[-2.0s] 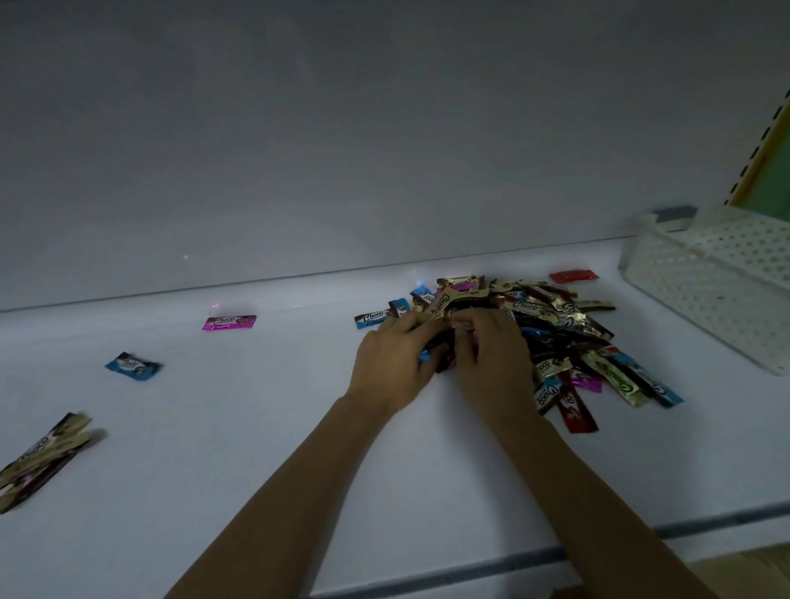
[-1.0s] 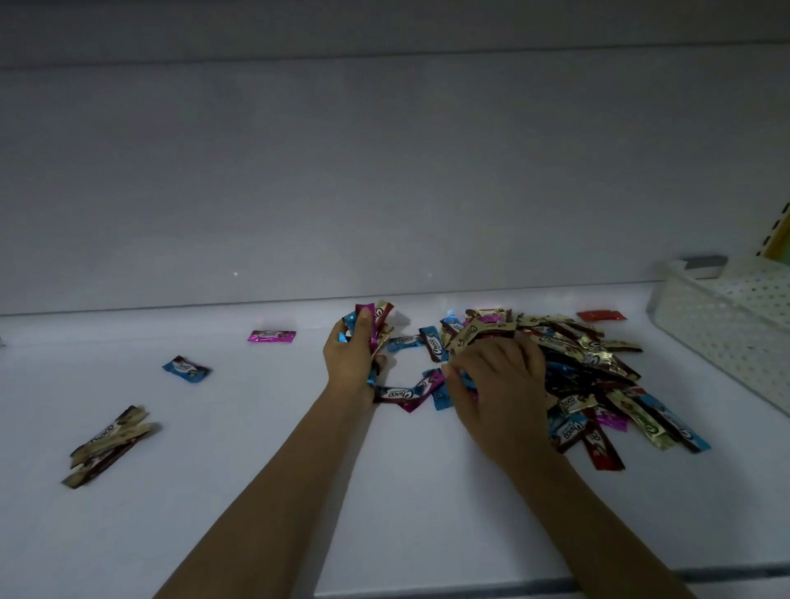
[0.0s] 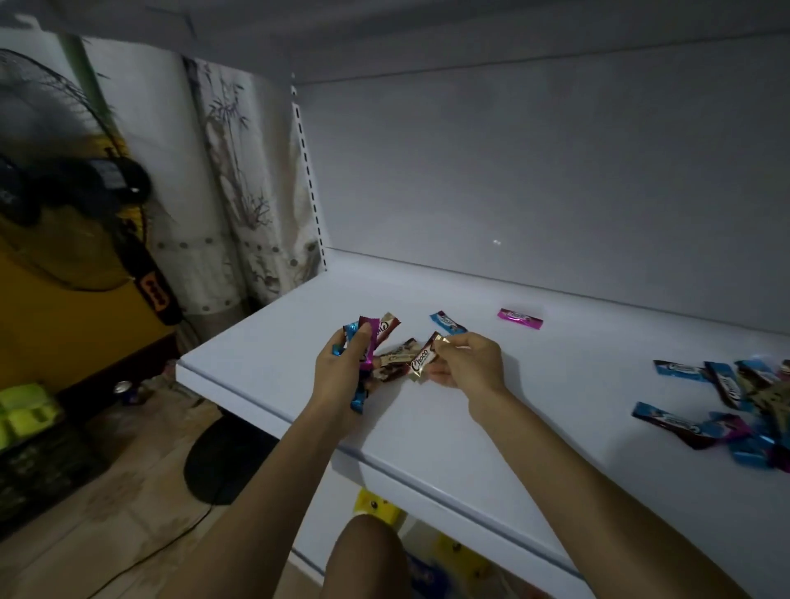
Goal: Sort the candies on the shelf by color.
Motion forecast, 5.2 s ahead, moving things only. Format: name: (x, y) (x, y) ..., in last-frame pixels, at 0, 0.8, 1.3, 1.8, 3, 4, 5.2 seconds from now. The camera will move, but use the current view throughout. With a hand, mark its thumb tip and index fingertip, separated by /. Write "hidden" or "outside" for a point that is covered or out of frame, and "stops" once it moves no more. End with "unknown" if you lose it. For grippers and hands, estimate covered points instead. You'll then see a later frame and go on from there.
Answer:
handful of mixed candies: (365, 348) (363, 363) (362, 363) (446, 346) (451, 372) (466, 388) hidden
gold Choco candy: (426, 356) (403, 356) hidden hidden hidden hidden hidden
gold Choco candy: (385, 329) (397, 344) (414, 370) hidden hidden (417, 370) (417, 370)
pink Choco candy: (369, 340) (379, 360) (380, 358) (473, 344) (535, 320) stops
blue Choco candy: hidden hidden hidden hidden (449, 361) (468, 397) (446, 339)
left hand: (369, 325)/(377, 330) (376, 341)/(385, 341) (380, 345)/(381, 339) (470, 329)/(472, 339) (422, 320)/(462, 319) (471, 360)/(463, 328) (477, 332)/(493, 317)
right hand: (438, 346)/(438, 345) (430, 315)/(427, 334) (428, 356)/(437, 368) (480, 332)/(475, 340) (485, 319)/(476, 322) (478, 322)/(480, 314) (477, 370)/(480, 376)

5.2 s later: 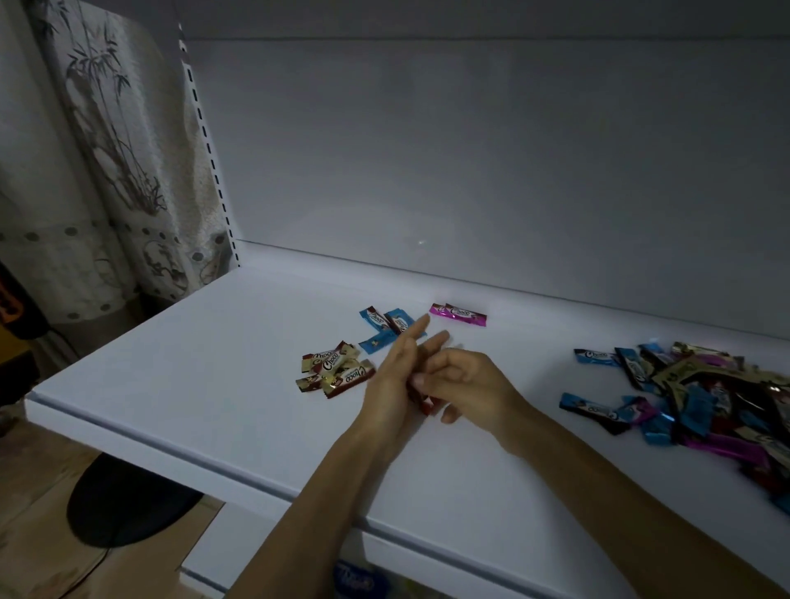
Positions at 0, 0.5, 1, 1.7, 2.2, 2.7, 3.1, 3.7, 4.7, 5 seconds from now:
red Choco candy: (423, 399) (527, 376) (543, 381) stops
handful of mixed candies: hidden hidden hidden (740, 434) (678, 395) (552, 382) (435, 384) (424, 385) (413, 387) (419, 401)
pink Choco candy: hidden hidden hidden hidden hidden (549, 358) (455, 333) (467, 336) hidden hidden
blue Choco candy: hidden hidden hidden hidden hidden hidden (438, 372) (436, 368) (433, 344) (443, 341)
gold Choco candy: hidden hidden hidden hidden hidden hidden hidden (392, 371) (395, 364) (417, 374)
left hand: (410, 336)/(427, 318) (516, 442)/(504, 389) (695, 478)/(670, 396) (747, 432)/(755, 415) (685, 368)/(698, 360) (531, 322)/(572, 341) (440, 348)/(455, 341) (435, 359)/(433, 337) (415, 350)/(415, 339) (430, 366)/(424, 340)
right hand: (412, 377)/(415, 382) (538, 354)/(535, 351) (702, 421)/(682, 405) outside/(774, 436) outside/(774, 414) (577, 364)/(558, 353) (473, 340)/(460, 346) (470, 338)/(464, 307) (426, 288)/(417, 309) (450, 336)/(447, 357)

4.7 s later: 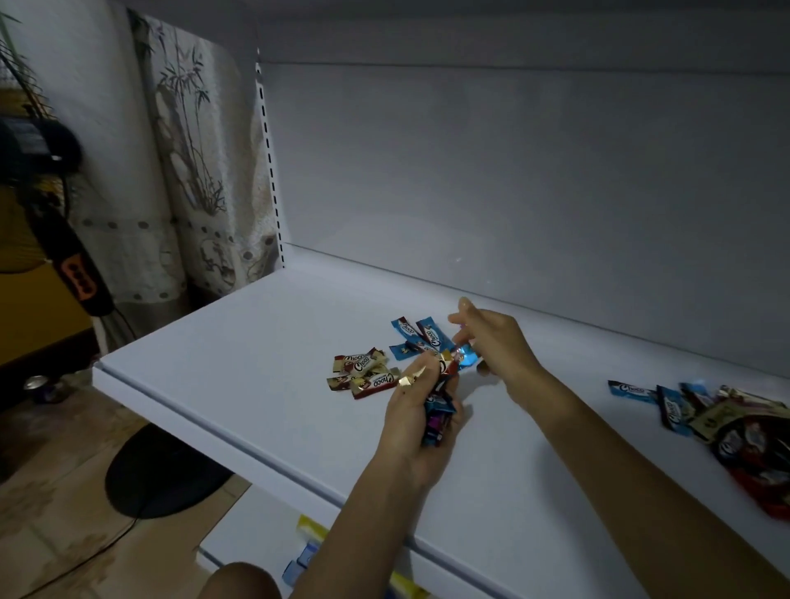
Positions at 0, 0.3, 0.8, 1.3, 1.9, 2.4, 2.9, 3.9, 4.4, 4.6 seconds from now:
handful of mixed candies: (438, 398) (443, 412) (438, 411) (433, 411) (466, 418) (353, 399) (467, 423) (456, 417) (469, 418) (471, 450)
blue Choco candy: (462, 358) (472, 357) (434, 351) stops
gold Choco candy: (423, 373) (443, 385) (447, 371) (483, 364) (529, 368) (398, 366) (383, 381) stops
blue Choco candy: hidden hidden hidden (428, 396) (465, 390) (355, 363) (466, 371) (454, 320) (437, 332) (437, 332)
pink Choco candy: hidden (440, 430) (435, 426) hidden hidden hidden (467, 429) (460, 403) (480, 398) (499, 374)
blue Choco candy: hidden hidden hidden hidden hidden hidden (467, 449) (451, 439) (464, 433) (470, 454)
left hand: (444, 361)/(445, 351) (457, 379)/(453, 354) (451, 366)/(455, 359) (428, 357)/(447, 358) (483, 396)/(476, 358) (357, 370)/(375, 355) (477, 411)/(490, 368) (472, 396)/(469, 359) (479, 367)/(479, 355) (503, 400)/(486, 362)
right hand: (460, 303)/(449, 323) (479, 352)/(475, 372) (464, 336)/(455, 353) (499, 371)/(492, 375) (557, 372)/(545, 374) (408, 364)/(404, 358) (471, 387)/(470, 377) (497, 327)/(485, 333) (474, 397)/(474, 387) (494, 384)/(496, 371)

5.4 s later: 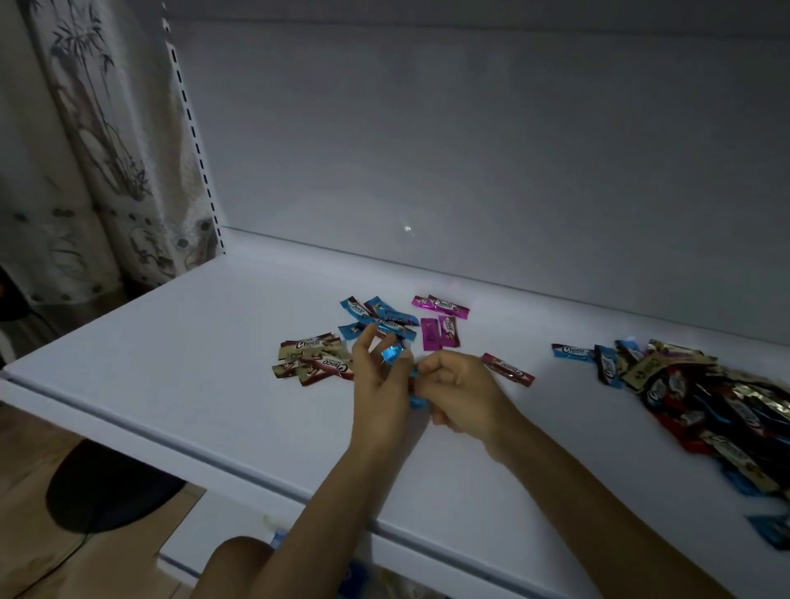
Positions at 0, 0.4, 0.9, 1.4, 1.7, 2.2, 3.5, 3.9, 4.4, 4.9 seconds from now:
blue Choco candy: (405, 374) (398, 320) (389, 326) (389, 326) (389, 326) hidden hidden hidden hidden hidden
handful of mixed candies: hidden hidden hidden hidden hidden (641, 361) (635, 362) (610, 364) (438, 389) (329, 386)
gold Choco candy: hidden hidden hidden hidden hidden hidden (679, 357) (668, 355) (527, 361) (358, 366)
red Choco candy: hidden hidden hidden hidden hidden hidden (627, 344) (614, 343) (442, 357) (312, 359)
blue Choco candy: hidden hidden hidden hidden hidden hidden (641, 385) (624, 395) (445, 428) (345, 415)
left hand: (402, 349)/(381, 314) (394, 347)/(382, 316) (419, 355)/(424, 335) (463, 372)/(467, 353) (585, 413)/(583, 376) (683, 385)/(637, 335) (645, 343)/(648, 334) (634, 338)/(644, 331) (450, 349)/(451, 341) (320, 345)/(333, 339)
right hand: (410, 384)/(412, 383) (399, 312)/(399, 309) (434, 326)/(433, 316) (492, 348)/(489, 345) (596, 411)/(602, 389) (736, 440)/(785, 414) (734, 422)/(720, 416) (662, 345)/(645, 348) (536, 363)/(530, 363) (364, 364)/(358, 367)

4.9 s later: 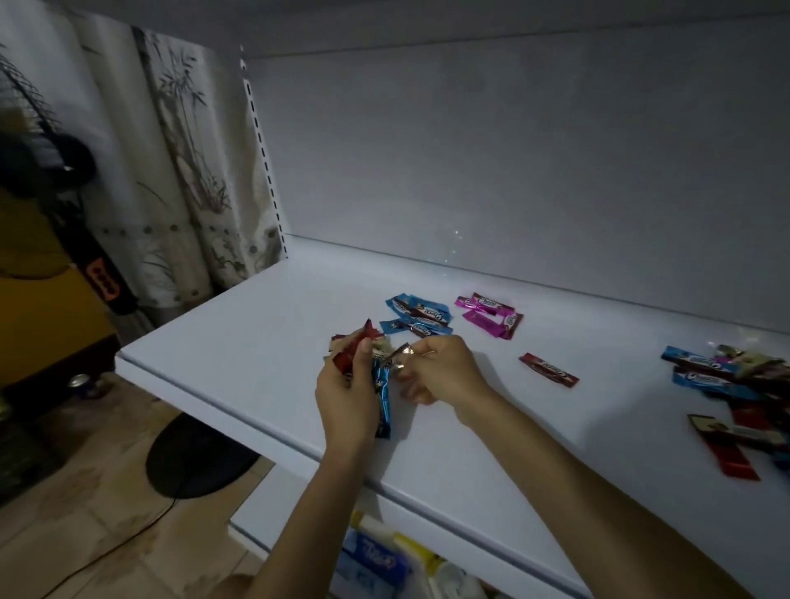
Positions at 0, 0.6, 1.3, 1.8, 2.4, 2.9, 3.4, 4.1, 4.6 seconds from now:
handful of mixed candies: (370, 374) (408, 401) (408, 404) (403, 403) (388, 372) (400, 387) (381, 367) (386, 389) (401, 372)
gold Choco candy: (397, 358) (366, 365) (366, 365) hidden hidden hidden hidden hidden hidden
red Choco candy: (354, 348) (415, 370) (512, 345) (549, 371) stops
blue Choco candy: (383, 400) (410, 434) (412, 434) (408, 431) (433, 311) (429, 324) hidden hidden hidden
gold Choco candy: hidden hidden hidden hidden hidden (422, 365) (438, 367) hidden hidden
red Choco candy: hidden hidden hidden hidden hidden hidden hidden (382, 382) (413, 367)
left hand: (363, 337)/(374, 332) (413, 374)/(420, 341) (417, 370)/(421, 340) (413, 365)/(417, 342) (406, 355)/(414, 334) (432, 373)/(417, 322) (363, 346)/(382, 333) (359, 344)/(406, 332) (406, 391)/(420, 345)
right hand: (404, 357)/(398, 360) (421, 360)/(415, 341) (519, 333)/(513, 324) (435, 387)/(440, 381) (451, 315)/(446, 307) (435, 362)/(434, 378) (453, 362)/(446, 356) (387, 387)/(388, 341) (411, 364)/(414, 357)

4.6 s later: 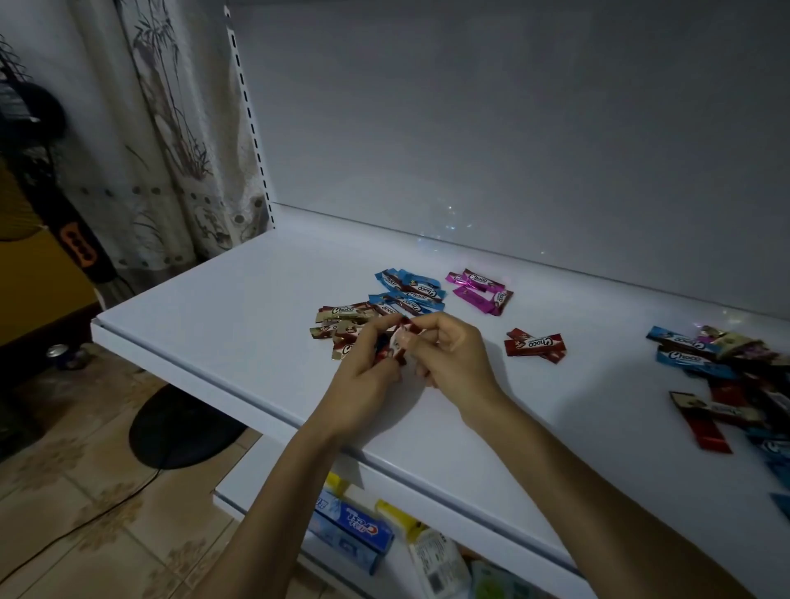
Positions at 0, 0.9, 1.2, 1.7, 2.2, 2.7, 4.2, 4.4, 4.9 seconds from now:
red Choco candy: (401, 340) (544, 336) (544, 336) (544, 336) (544, 336) (544, 336) (544, 336) (544, 336) hidden
blue Choco candy: hidden (415, 338) (439, 325) (420, 293) hidden hidden hidden hidden hidden
blue Choco candy: hidden (386, 360) (370, 341) (366, 355) (427, 279) (450, 303) stops
handful of mixed candies: hidden hidden hidden hidden hidden hidden (755, 375) (725, 359) (539, 326)
red Choco candy: hidden hidden hidden hidden hidden hidden (789, 366) (755, 343) (559, 306)
left hand: (393, 363)/(409, 317) (424, 348)/(431, 365) (379, 346)/(390, 311) (363, 326)/(387, 308) (437, 370)/(436, 329) (582, 399)/(575, 365) (785, 378)/(780, 353) (755, 354)/(747, 334) (558, 320)/(545, 297)
right hand: (399, 336)/(402, 329) (433, 306)/(429, 302) (455, 315)/(449, 320) (390, 331)/(389, 343) (422, 281)/(423, 291) (584, 357)/(572, 348) outside outside (574, 323)/(566, 324)

